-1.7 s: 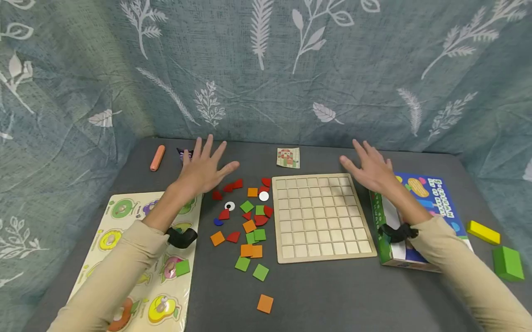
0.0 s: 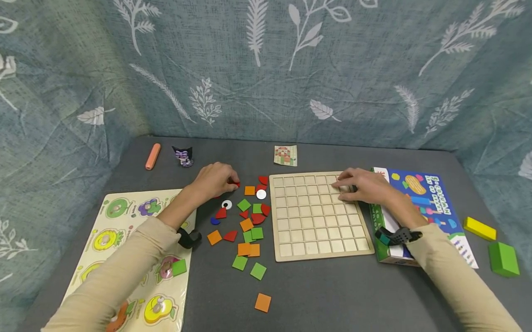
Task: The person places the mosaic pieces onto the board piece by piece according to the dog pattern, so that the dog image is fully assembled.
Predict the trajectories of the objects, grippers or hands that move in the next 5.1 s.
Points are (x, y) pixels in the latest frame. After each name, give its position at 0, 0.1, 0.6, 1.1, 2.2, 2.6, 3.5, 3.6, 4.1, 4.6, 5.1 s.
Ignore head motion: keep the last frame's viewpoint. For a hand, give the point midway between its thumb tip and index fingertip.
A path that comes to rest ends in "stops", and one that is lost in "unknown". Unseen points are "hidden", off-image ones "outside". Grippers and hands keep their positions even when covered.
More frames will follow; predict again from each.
red quarter-circle tile: (237, 184) (237, 184) (237, 183) (238, 183) (285, 178) (289, 179) stops
orange square tile: (214, 237) (214, 237) (214, 237) (214, 237) (214, 237) (214, 237) (214, 237) (214, 237) (214, 237) (215, 238) (221, 224)
left hand: (229, 186) (229, 185) (230, 185) (230, 186) (277, 182) (282, 184) (259, 188) (239, 194) (215, 213) (211, 241) (217, 225)

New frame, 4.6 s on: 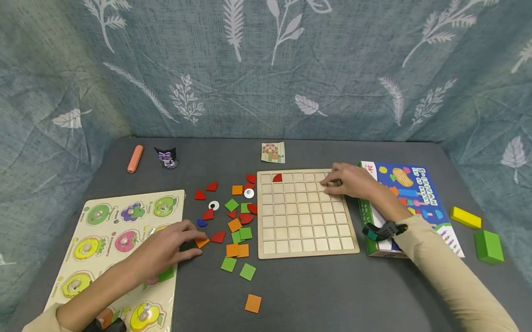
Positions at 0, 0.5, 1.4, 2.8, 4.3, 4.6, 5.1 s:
orange square tile: (202, 241) (208, 226) (288, 176) stops
red quarter-circle tile: (209, 215) (209, 215) hidden hidden (229, 195) (288, 175) (297, 173)
left hand: (197, 244) (203, 227) (279, 179) (248, 196) (234, 198) (280, 181) (291, 177)

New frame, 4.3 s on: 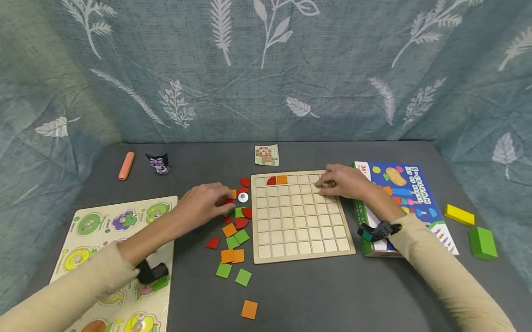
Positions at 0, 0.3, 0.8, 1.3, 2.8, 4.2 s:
red quarter-circle tile: (223, 199) (281, 177) (291, 175) (296, 179) stops
red quarter-circle tile: (193, 201) (193, 201) (193, 201) (193, 201) (193, 201) (219, 187)
left hand: (227, 203) (274, 183) (285, 179) (287, 180) (202, 223) (212, 190)

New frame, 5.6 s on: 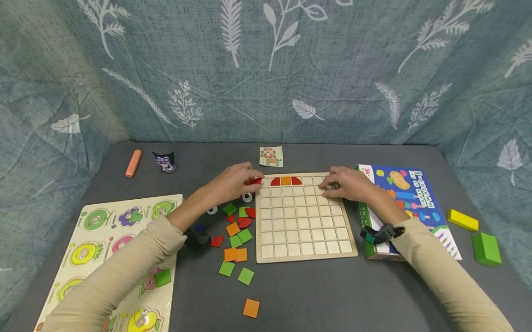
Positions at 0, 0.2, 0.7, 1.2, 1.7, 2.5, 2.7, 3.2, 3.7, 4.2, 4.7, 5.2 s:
red quarter-circle tile: (257, 181) (260, 184) (266, 187) (266, 191) stops
green square tile: (229, 209) (229, 209) (229, 209) (229, 209) (229, 209) (229, 209) (229, 209) (229, 209) (229, 209) (230, 210) (228, 207) (265, 203)
left hand: (253, 184) (255, 187) (262, 191) (260, 196) (260, 196) (205, 225) (208, 234) (214, 223) (220, 209) (222, 209) (222, 206) (256, 205)

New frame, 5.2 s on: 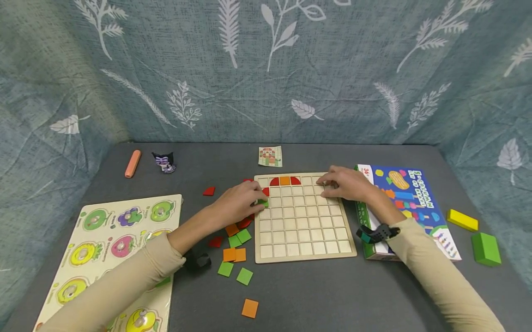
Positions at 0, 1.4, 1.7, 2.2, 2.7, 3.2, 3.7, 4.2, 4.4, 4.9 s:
red quarter-circle tile: (216, 243) (216, 243) (216, 243) (217, 242) (217, 242) (226, 228) (235, 224) (263, 213) stops
left hand: (255, 205) (209, 237) (207, 245) (215, 242) (216, 242) (223, 228) (231, 226) (254, 210) (256, 211) (258, 217)

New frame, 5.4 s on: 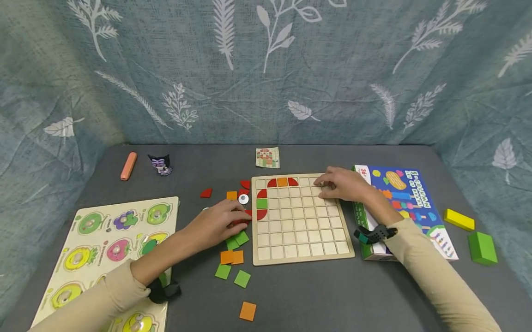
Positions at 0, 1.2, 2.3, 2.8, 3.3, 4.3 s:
round white eye tile: hidden (208, 213) (230, 211) (269, 196) (274, 192) (272, 193)
left hand: (238, 222) (204, 214) (225, 211) (262, 199) (267, 196) (227, 207)

